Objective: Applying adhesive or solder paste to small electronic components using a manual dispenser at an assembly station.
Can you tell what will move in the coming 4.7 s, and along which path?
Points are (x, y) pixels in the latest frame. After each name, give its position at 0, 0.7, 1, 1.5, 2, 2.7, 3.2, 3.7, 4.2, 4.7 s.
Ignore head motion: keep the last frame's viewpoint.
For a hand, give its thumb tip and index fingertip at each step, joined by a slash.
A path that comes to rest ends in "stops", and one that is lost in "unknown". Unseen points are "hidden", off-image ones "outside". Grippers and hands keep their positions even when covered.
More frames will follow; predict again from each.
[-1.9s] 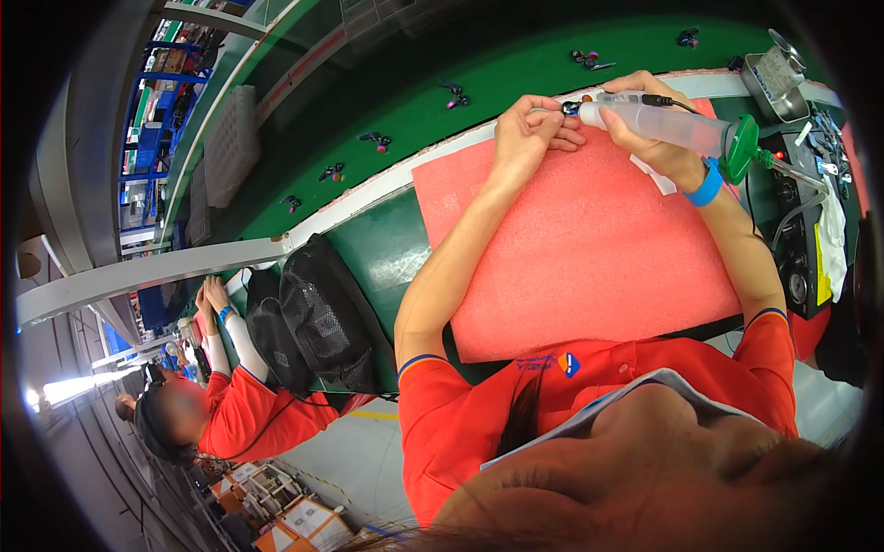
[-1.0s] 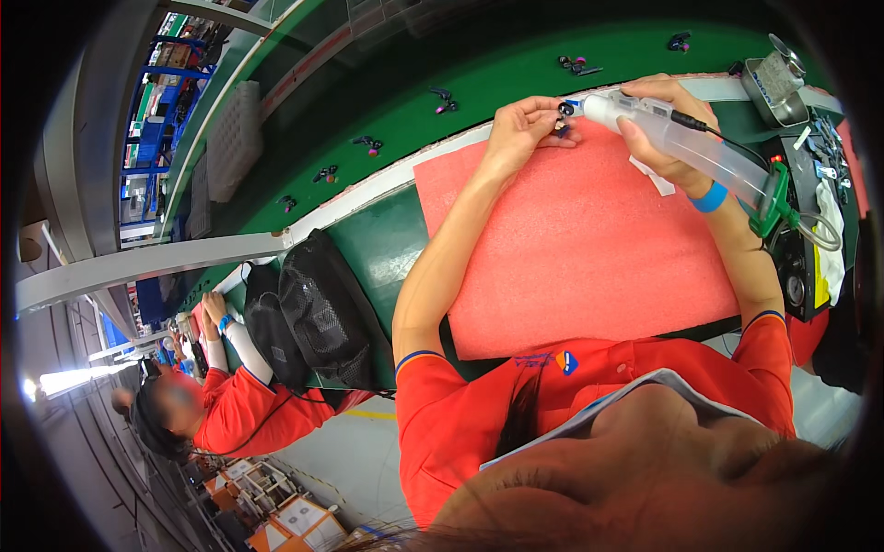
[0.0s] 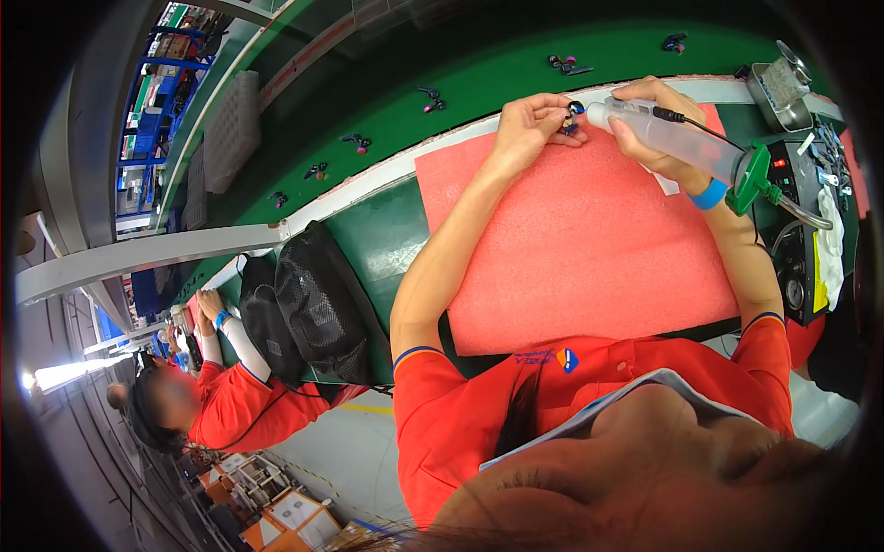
clear adhesive syringe dispenser with blue tip and green cap: (677, 139) (731, 114) (731, 116) (722, 115) (715, 118) (683, 114) (678, 122) (674, 123) (674, 121) (677, 117)
small dark blue earbud assembly: (573, 117) (521, 70) (506, 72) stops
small dark blue earbud assembly: (566, 65) (566, 65) (566, 65) (567, 67) (579, 79) (597, 95) (590, 95) stops
left hand: (563, 109)/(573, 107) (500, 66)/(495, 54) (549, 77)/(540, 71) (553, 78)/(545, 69) (544, 73)/(545, 66) (568, 104)/(568, 99) stops
right hand: (619, 120)/(623, 93) (671, 73)/(684, 41) (670, 76)/(687, 40) (661, 79)/(675, 44) (653, 83)/(664, 45) (626, 91)/(630, 65) (622, 103)/(626, 78) stops

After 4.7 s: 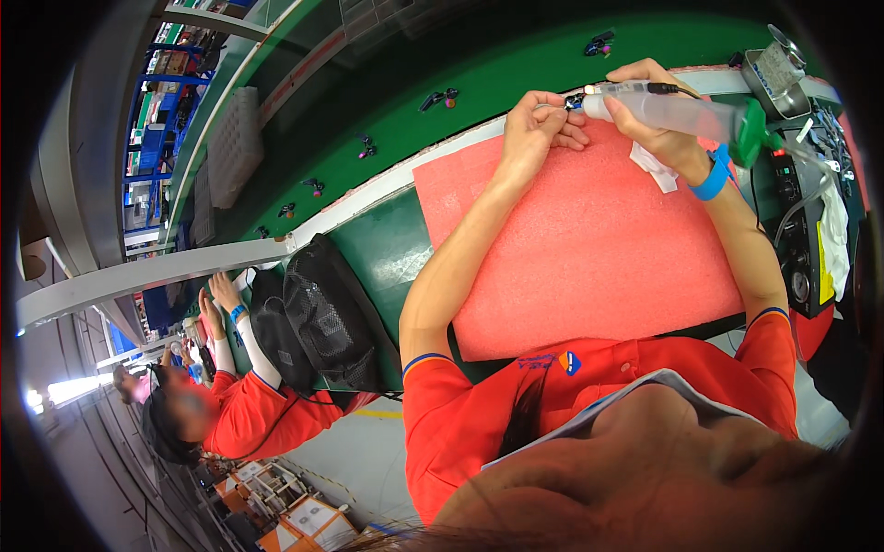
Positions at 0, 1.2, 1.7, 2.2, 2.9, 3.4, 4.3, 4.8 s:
clear adhesive syringe dispenser with blue tip and green cap: (670, 113) (672, 127) (672, 126) (745, 78) (723, 87) (680, 109) (669, 121) (668, 118)
small dark blue earbud assembly: (575, 101) (567, 112) (570, 113) (501, 78) (467, 93) (433, 111) stops
small dark blue earbud assembly: (599, 44) (599, 44) (599, 44) (599, 44) (579, 55) (577, 105) (569, 107) (568, 104)
left hand: (562, 108)/(563, 103) (560, 108)/(570, 100) (560, 107)/(569, 101) (483, 71)/(482, 64) (550, 38)/(543, 35) (555, 107)/(551, 107) (566, 112)/(559, 108) (565, 111)/(559, 108)
right hand: (612, 101)/(617, 74) (612, 111)/(613, 82) (610, 111)/(613, 84) (694, 44)/(694, 18) (664, 53)/(669, 23) (616, 88)/(621, 60) (613, 105)/(615, 82) (610, 102)/(614, 82)

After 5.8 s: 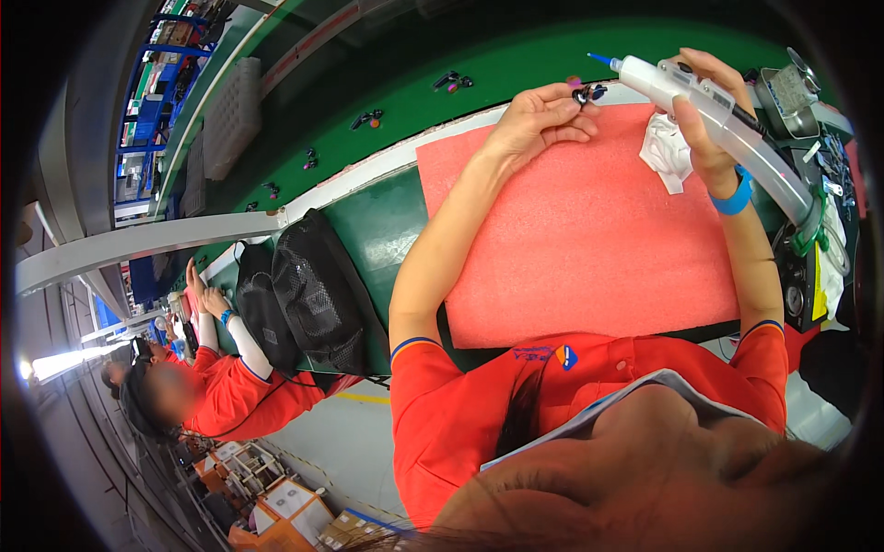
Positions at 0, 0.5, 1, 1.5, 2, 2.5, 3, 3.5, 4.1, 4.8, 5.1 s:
clear adhesive syringe dispenser with blue tip and green cap: (721, 121) (695, 132) (683, 134) (715, 134) hidden hidden (815, 115) (700, 112) (690, 122) stops
small dark blue earbud assembly: (587, 94) (582, 104) (585, 109) (577, 98) (614, 9) (508, 62) stops
small dark blue earbud assembly: (750, 75) (750, 75) (750, 75) (750, 75) (724, 59) (692, 44) (653, 30) (594, 80) (591, 83) (593, 86) (598, 86)
left hand: (573, 100)/(582, 92) (573, 99)/(582, 93) (578, 100)/(586, 97) (569, 90)/(577, 84) (616, 16)/(617, 9) (735, 67)/(734, 61) (617, 28)/(615, 26) (572, 87)/(573, 87) (576, 95)/(580, 91) stops
right hand: (671, 92)/(674, 62) (640, 108)/(642, 75) (631, 112)/(632, 84) (660, 101)/(664, 64) unknown

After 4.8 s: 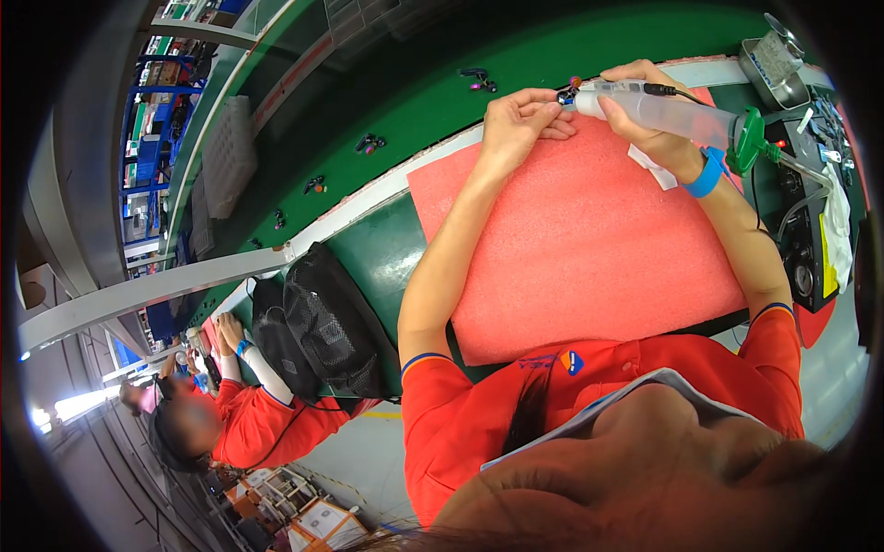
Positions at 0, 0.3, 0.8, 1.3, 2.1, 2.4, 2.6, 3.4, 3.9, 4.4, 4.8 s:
clear adhesive syringe dispenser with blue tip and green cap: (666, 115) (668, 111) (687, 119) (685, 118) (670, 122) (667, 121) (671, 120) hidden hidden (858, 279) (860, 283)
small dark blue earbud assembly: (568, 94) (574, 92) (557, 113) (556, 107) (557, 110) (555, 111) (561, 109) (541, 62) stops
left hand: (557, 104)/(559, 96) (557, 103)/(560, 95) (549, 112)/(561, 103) (552, 103)/(560, 94) (554, 103)/(560, 96) (552, 104)/(559, 97) (554, 103)/(560, 97) (628, 72)/(631, 58) (744, 96)/(764, 97) (747, 109)/(770, 112) (759, 116)/(772, 111)
right hand: (605, 100)/(608, 76) (610, 98)/(613, 75) (624, 95)/(636, 47) (621, 97)/(623, 63) (614, 105)/(613, 76) stops

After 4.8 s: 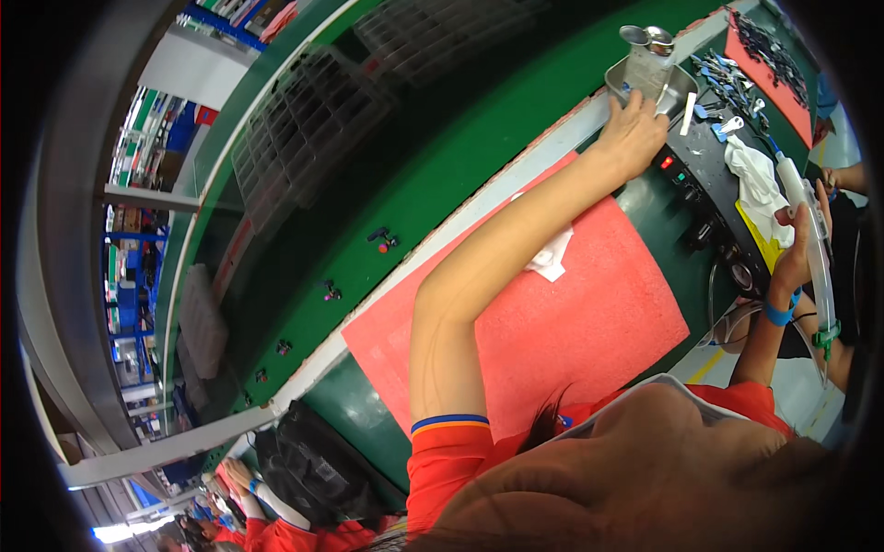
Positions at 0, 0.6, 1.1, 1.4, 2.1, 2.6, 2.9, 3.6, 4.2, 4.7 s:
clear adhesive syringe dispenser with blue tip and green cap: (811, 237) (814, 245) (740, 257) (720, 241) (720, 249) (735, 259) stops
left hand: (646, 138)/(658, 124) (655, 137)/(663, 132) (503, 90)/(522, 63) (395, 171)/(411, 122) (677, 64)/(653, 27) (678, 59)/(662, 25) (688, 65)/(670, 31) (666, 50)/outside (590, 69)/(588, 50) (652, 71)/(643, 41)
right hand: (804, 206)/(817, 187) (801, 214)/(813, 196) (724, 228)/(742, 182) (694, 208)/(716, 166) (687, 216)/(707, 179) (703, 235)/(720, 194) (705, 240)/(719, 199) (711, 240)/(722, 194) stops

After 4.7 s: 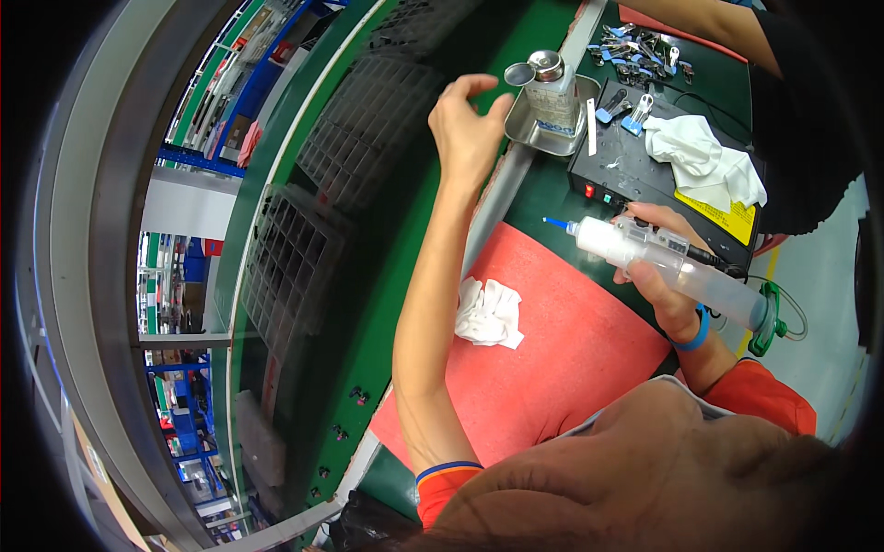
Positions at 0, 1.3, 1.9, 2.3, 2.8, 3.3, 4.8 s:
clear adhesive syringe dispenser with blue tip and green cap: (670, 268) (668, 274) (659, 258) (681, 204) (544, 256) (547, 276) (430, 228)
left hand: (525, 108)/(505, 82) (559, 80)/(526, 63) (459, 165)/(446, 153) (393, 360)/(390, 351) (329, 241)/(325, 238) (322, 228)/(314, 230) (440, 373)/(433, 361)
right hand: (631, 266)/(633, 207) (622, 275)/(622, 215) (619, 248)/(617, 196) (631, 201)/(615, 154) (494, 255)/(487, 216) (492, 280)/(483, 246) (376, 256)/(374, 225)

